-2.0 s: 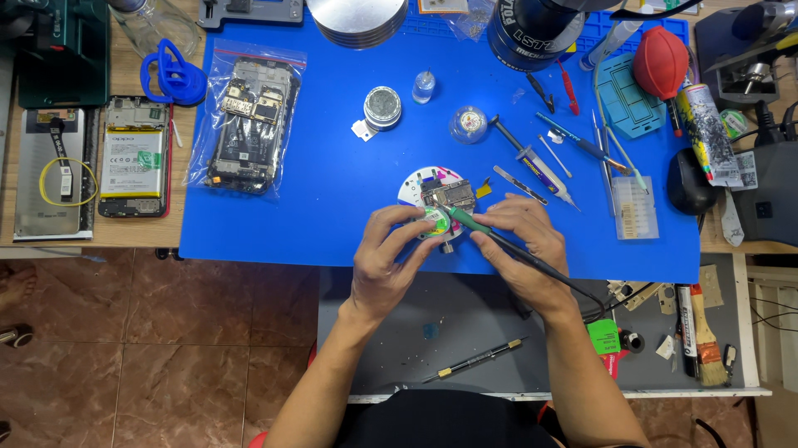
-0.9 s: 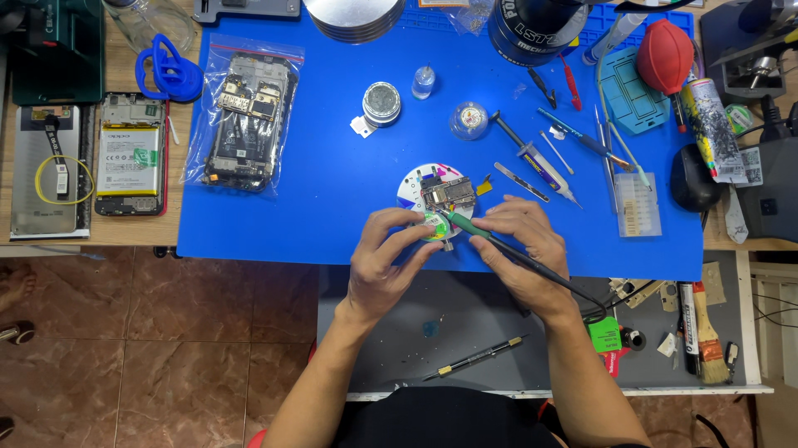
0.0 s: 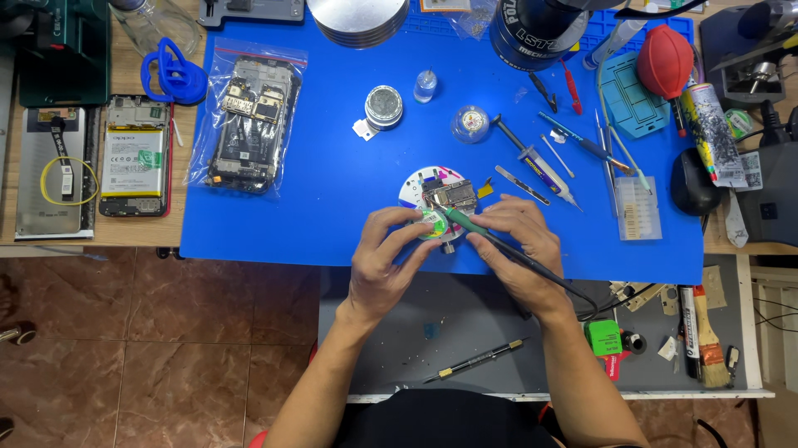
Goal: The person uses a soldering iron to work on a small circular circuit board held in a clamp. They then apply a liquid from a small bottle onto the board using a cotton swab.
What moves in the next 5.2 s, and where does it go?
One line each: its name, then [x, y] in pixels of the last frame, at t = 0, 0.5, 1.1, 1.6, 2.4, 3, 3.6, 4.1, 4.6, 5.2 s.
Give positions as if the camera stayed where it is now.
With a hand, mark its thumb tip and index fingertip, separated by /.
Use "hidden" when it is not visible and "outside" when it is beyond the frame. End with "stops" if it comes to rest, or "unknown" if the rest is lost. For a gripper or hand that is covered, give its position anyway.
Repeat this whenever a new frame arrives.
soldering iron with green grip: [490, 238] [491, 242] [702, 286] outside hidden hidden hidden hidden hidden hidden
small green solder wick spool: [433, 224] [435, 228] [376, 190] [345, 179] stops
small clear needle-tip bottle: [425, 86] [425, 86] [425, 86] [425, 86] [425, 86] [401, 96] [349, 197] [328, 182] [335, 190] [374, 229]
left hand: [437, 247]/[433, 232] [439, 252]/[434, 237] [384, 208]/[381, 203] [356, 202]/[356, 186] [366, 177]/[367, 151] [424, 114]/[403, 95] [379, 209]/[354, 195] [351, 196]/[326, 178] [361, 210]/[337, 180] [392, 250]/[381, 222]
right hand: [470, 240]/[474, 224] [472, 243]/[474, 228] [669, 282]/[690, 260] outside [622, 233]/[662, 215] [422, 251]/[476, 166] [471, 183]/[465, 160] outside outside [464, 225]/[464, 219]

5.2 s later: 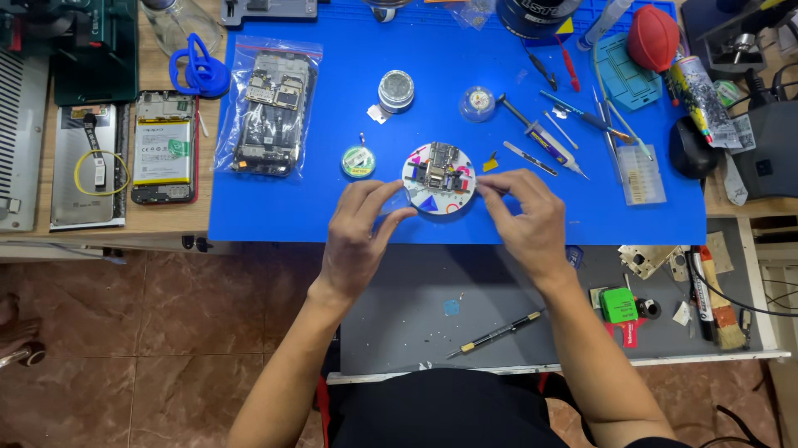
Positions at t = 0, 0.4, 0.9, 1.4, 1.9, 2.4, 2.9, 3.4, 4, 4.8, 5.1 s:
small clear needle-tip bottle: [395, 199] [413, 192] [413, 188] [414, 189] [413, 190] [413, 189] [389, 179] [390, 183] [413, 188] [380, 171] [397, 174]
white cotton swab: [471, 180] [468, 178] [458, 180] [453, 183] [451, 184] [451, 184] [450, 185] [448, 184] [455, 183] [450, 194] [456, 189]
left hand: [414, 217]/[403, 189] [421, 206]/[416, 181] [422, 202]/[421, 178] [423, 203]/[423, 179] [421, 203]/[422, 179] [420, 202]/[423, 178] [409, 193]/[398, 166] [411, 196]/[393, 169] [417, 202]/[421, 177] [383, 184]/[383, 160] [394, 183]/[407, 170]
right hand: [480, 191]/[481, 184] [481, 195]/[475, 188] [469, 194]/[467, 187] [464, 195]/[460, 188] [463, 195]/[459, 190] [463, 196]/[460, 191] [462, 196]/[457, 191] [460, 194]/[453, 189] [468, 194]/[464, 189] [463, 201]/[457, 197] [466, 201]/[460, 195]

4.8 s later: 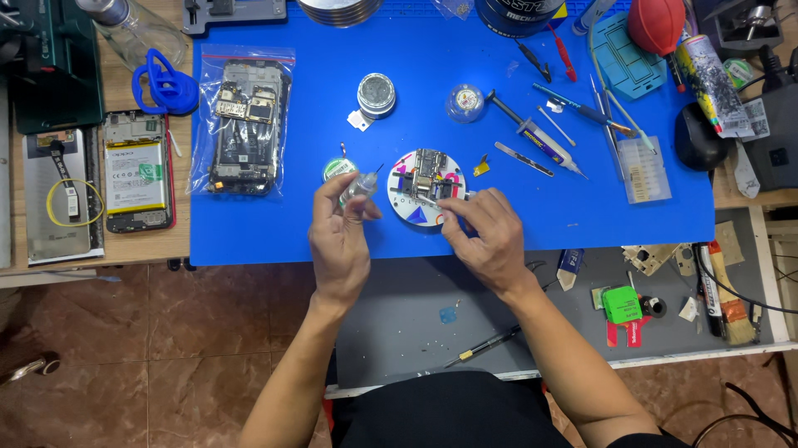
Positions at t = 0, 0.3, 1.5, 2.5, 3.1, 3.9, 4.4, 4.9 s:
small clear needle-tip bottle: [358, 192] [376, 193] [396, 235] [402, 212] [362, 189] [358, 192] [362, 197] [364, 200]
white cotton swab: [436, 207] [443, 202] [483, 182] [455, 205] [444, 206] [443, 206] [442, 208] [436, 210]
left hand: [361, 207]/[361, 178] [372, 205]/[387, 186] [400, 252]/[399, 229] [407, 225]/[411, 199] [367, 203]/[365, 173] [371, 204]/[361, 177] [376, 209]/[368, 182] [370, 211]/[372, 184]
right hand: [450, 214]/[443, 210] [453, 214]/[446, 208] [470, 208]/[469, 178] [458, 216]/[458, 211] [450, 215]/[448, 212] [448, 216]/[447, 214] [448, 216]/[444, 214] [443, 221]/[439, 218]

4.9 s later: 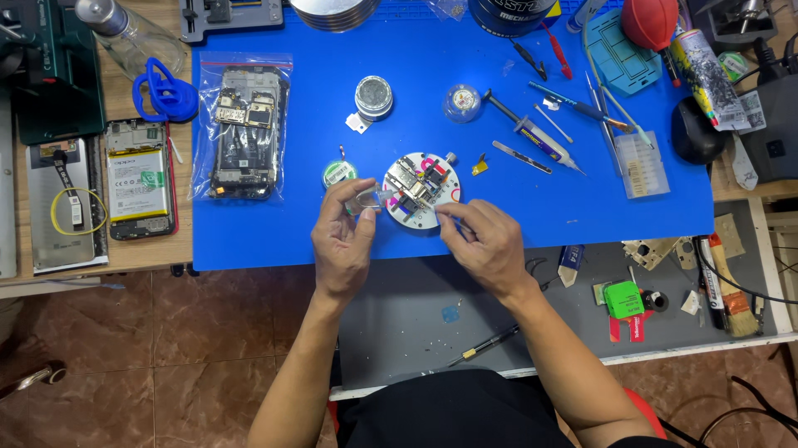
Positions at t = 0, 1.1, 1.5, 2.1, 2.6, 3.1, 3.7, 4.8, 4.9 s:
small clear needle-tip bottle: [363, 202] [365, 203] [367, 204] [366, 207] [370, 206] [369, 207] [369, 207] [379, 208] [380, 209]
left hand: [369, 213]/[371, 186] [370, 213]/[372, 188] [371, 215]/[374, 189] [374, 216]/[376, 194] [382, 218]/[381, 196] [382, 219]/[379, 197] [382, 218]/[379, 197] [394, 220]/[393, 198] [393, 220]/[392, 199]

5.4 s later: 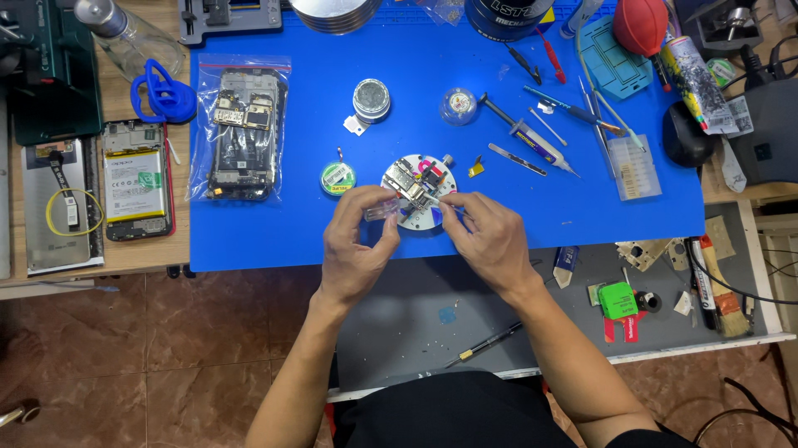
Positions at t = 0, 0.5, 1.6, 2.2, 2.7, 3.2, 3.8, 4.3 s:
small clear needle-tip bottle: [382, 209] [391, 211] [385, 212] [396, 214] [357, 201] [352, 181] [344, 170] [347, 173]
left hand: [394, 222]/[395, 200] [402, 222]/[410, 200] [395, 223]/[398, 201] [405, 224]/[412, 202] [369, 210]/[364, 187] [357, 195]/[349, 170] [348, 185]/[347, 156] [349, 188]/[350, 158]

